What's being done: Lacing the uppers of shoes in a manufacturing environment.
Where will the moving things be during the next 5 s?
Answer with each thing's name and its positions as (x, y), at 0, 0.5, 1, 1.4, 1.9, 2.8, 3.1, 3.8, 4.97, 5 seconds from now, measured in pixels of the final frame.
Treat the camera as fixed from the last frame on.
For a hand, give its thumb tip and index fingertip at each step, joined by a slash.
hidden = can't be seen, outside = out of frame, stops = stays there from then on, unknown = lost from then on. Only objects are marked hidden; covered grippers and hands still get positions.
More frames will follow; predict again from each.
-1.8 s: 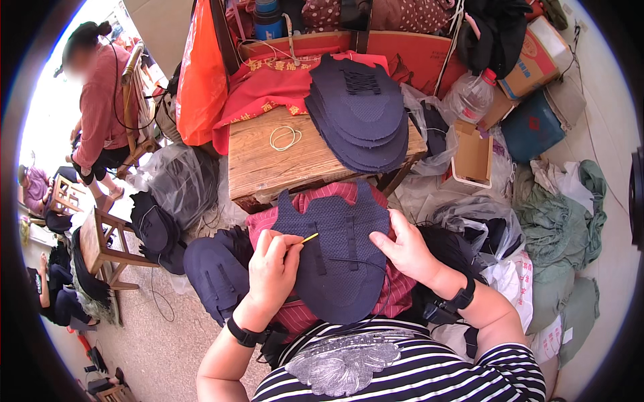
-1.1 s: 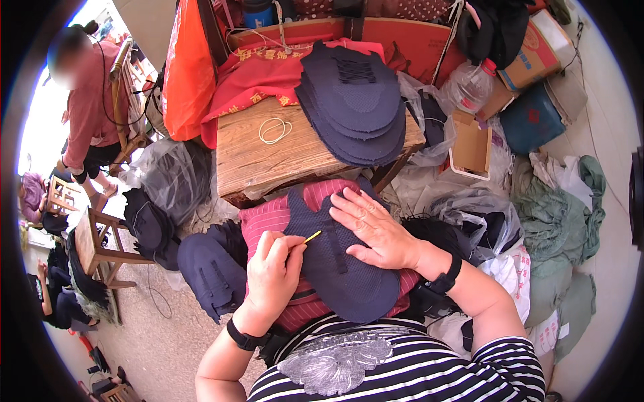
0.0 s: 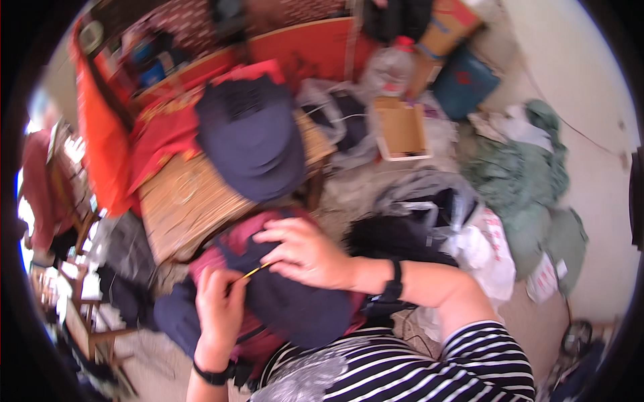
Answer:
yellow lacing needle: (255, 271) (255, 266) (267, 269) (295, 244) (269, 240) (332, 213) (257, 285) (273, 262) (261, 267) (262, 266)
black shoelace: hidden (270, 291) (303, 279) (279, 258) (272, 270) (292, 261) (292, 264) (300, 253) (274, 276) (274, 276)
left hand: (241, 281)/(237, 282) (254, 278)/(243, 274) (279, 277)/(253, 269) (277, 277)/(250, 268) (278, 277)/(251, 268) (277, 282)/(259, 260) (259, 287)/(274, 286) (263, 270)/(263, 264) (253, 272)/(251, 273) (251, 273)/(248, 274)
right hand: (277, 269)/(269, 261) (276, 263)/(281, 257) (280, 278)/(289, 263) (302, 246)/(301, 242) (267, 247)/(258, 249) (339, 238)/(323, 239) (280, 296)/(269, 303) (301, 314)/(300, 302) (279, 265)/(282, 255) (276, 266)/(282, 257)

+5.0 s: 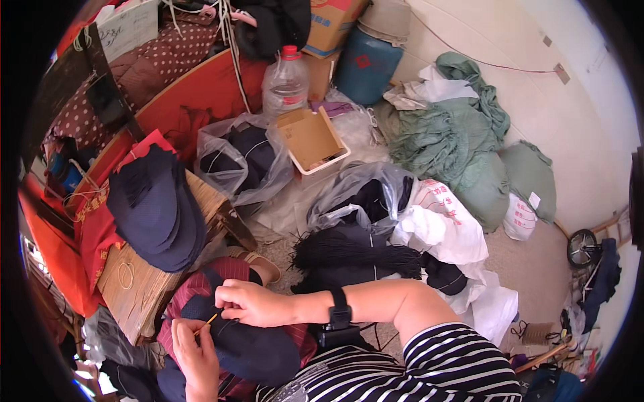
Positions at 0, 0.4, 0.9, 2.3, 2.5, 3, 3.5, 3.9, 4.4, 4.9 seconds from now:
yellow lacing needle: (209, 321) (212, 317) (234, 300) (237, 285) (233, 278) (258, 177) (337, 118) (374, 85) (390, 75) (393, 73)
black shoelace: (223, 327) (229, 321) (236, 313) (233, 322) (232, 320) (248, 285) (281, 251) (292, 243) (297, 241) (299, 240)
left hand: (203, 329)/(200, 331) (212, 326)/(206, 325) (227, 323)/(211, 313) (230, 347)/(200, 326) (232, 345)/(204, 333) (232, 340)/(204, 332) (234, 340)/(209, 335) stops
right hand: (224, 317)/(225, 308) (230, 310)/(229, 300) (247, 291)/(244, 288) (248, 304)/(227, 293) (235, 286)/(228, 287) (268, 184)/(262, 193) (339, 126)/(332, 131) (374, 94)/(368, 96) (389, 82)/(388, 82) (391, 82)/(391, 82)

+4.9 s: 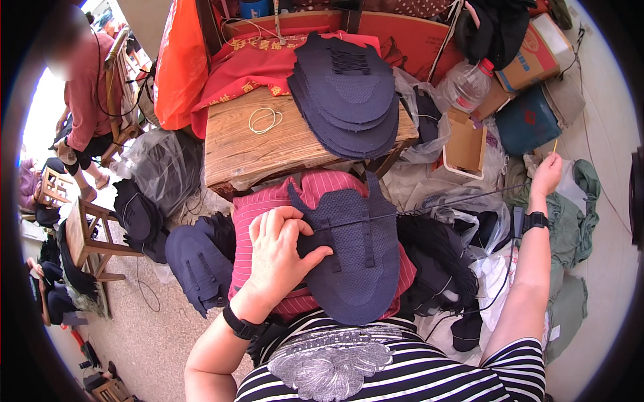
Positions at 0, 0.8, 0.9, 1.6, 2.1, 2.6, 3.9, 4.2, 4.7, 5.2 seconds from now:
yellow lacing needle: (555, 147) (354, 241) (354, 241) (346, 236) (335, 239) (305, 253) (129, 255) (173, 253) (321, 248) (334, 251)
black shoelace: (402, 212) (349, 228) (349, 228) (343, 227) (336, 230) (329, 245) (278, 245) (290, 244) (313, 232) (318, 238)
left hand: (323, 254)/(307, 233) (326, 234)/(319, 230) (326, 235)/(319, 231) (328, 255)/(320, 239) (324, 253)/(320, 247) (298, 272)/(297, 262) (127, 253)/(132, 255) (168, 253)/(171, 253) (299, 249)/(296, 243) (314, 256)/(306, 258)
right hand: (551, 152)/(549, 151) (363, 246)/(366, 239) (363, 246)/(366, 240) (358, 241)/(366, 227) (338, 256)/(346, 233) (338, 264)/(349, 237) (372, 250)/(368, 236) (370, 247)/(367, 234) (373, 225)/(384, 203) (372, 225)/(380, 207)

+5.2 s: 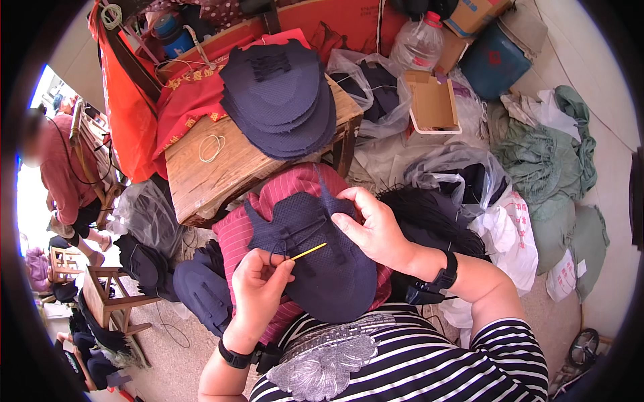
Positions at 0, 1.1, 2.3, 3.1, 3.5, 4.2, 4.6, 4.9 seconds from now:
navy mesh shoe upper: (321, 249) (318, 249) (312, 250) (322, 230) (322, 229) (319, 237) stops
yellow lacing needle: (306, 252) (343, 238) (362, 216) (482, 66) (407, 106) (337, 220) (332, 249) (327, 248)
black shoelace: (287, 244) (303, 236) (301, 252) (345, 219) (332, 217) (315, 224) stops
left hand: (288, 262)/(280, 266) (313, 268)/(303, 249) (308, 305)/(312, 286) (314, 291)/(321, 264) (313, 293)/(319, 265) (309, 278)/(312, 250) (308, 288)/(315, 262) (308, 290)/(317, 266)
right hand: (334, 218)/(339, 198) (361, 233)/(361, 229) (358, 221)/(341, 213) (477, 75)/(465, 70) (415, 120)/(405, 122) (349, 229)/(348, 216) (348, 251)/(350, 243) (345, 251)/(347, 243)

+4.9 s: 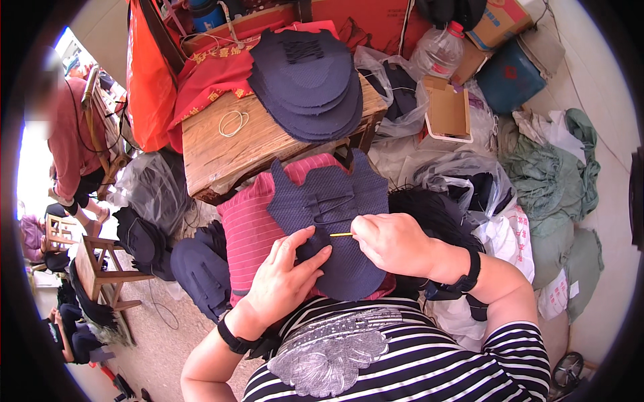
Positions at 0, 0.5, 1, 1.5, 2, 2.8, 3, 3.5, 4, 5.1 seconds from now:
navy mesh shoe upper: (331, 223) (330, 225) (330, 225) (327, 234) (329, 228) (332, 227) (323, 236) (310, 237) (302, 238) (309, 211)
yellow lacing needle: (342, 234) (347, 232) (316, 240) (318, 255) (278, 268) hidden hidden hidden hidden hidden
black shoelace: (333, 211) (332, 211) (322, 212) (317, 229) (320, 231) (326, 218) (315, 234) (305, 232) (293, 247) (307, 212)
left hand: (316, 276)/(330, 251) (316, 275)/(331, 251) (311, 260)/(304, 239) (305, 274)/(295, 275) (275, 291)/(262, 289) (296, 278)/(290, 274) (264, 266)/(256, 267) (260, 278)/(253, 280) (186, 270)/(184, 273) (207, 266)/(208, 266)
right hand: (358, 240)/(363, 231) (355, 232)/(362, 220) (331, 235)/(341, 228) (328, 274)/(334, 236) (327, 262)/(340, 229) (368, 259)/(363, 242) (379, 247)/(375, 234) (354, 292)/(351, 284) (350, 281)/(330, 254) (360, 203)/(361, 180)

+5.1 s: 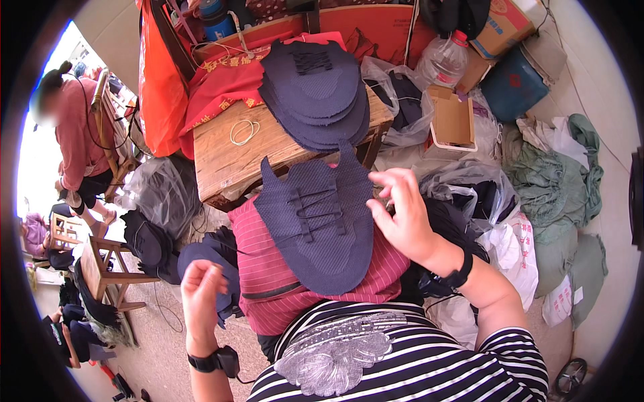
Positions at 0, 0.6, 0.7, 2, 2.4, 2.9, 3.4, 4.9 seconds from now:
yellow lacing needle: hidden (328, 266) (329, 256) (339, 227) (341, 228) (318, 242) (290, 251) hidden
black shoelace: (316, 219) (318, 217) (319, 217) (317, 206) (316, 203) (311, 219) (310, 218) (307, 230)
left hand: (216, 269)/(217, 270) (310, 269)/(314, 252) (306, 265)/(313, 252) (326, 255)/(329, 229) (334, 244)/(322, 235) (307, 262)/(296, 263) (295, 254)/(292, 236) (242, 257)/(241, 255)
right hand: (367, 210)/(368, 189) (352, 272)/(346, 258) (356, 263)/(353, 252) (348, 233)/(352, 222) (344, 246)/(354, 216) (340, 251)/(348, 215) (346, 258)/(351, 220) (343, 231)/(350, 218)

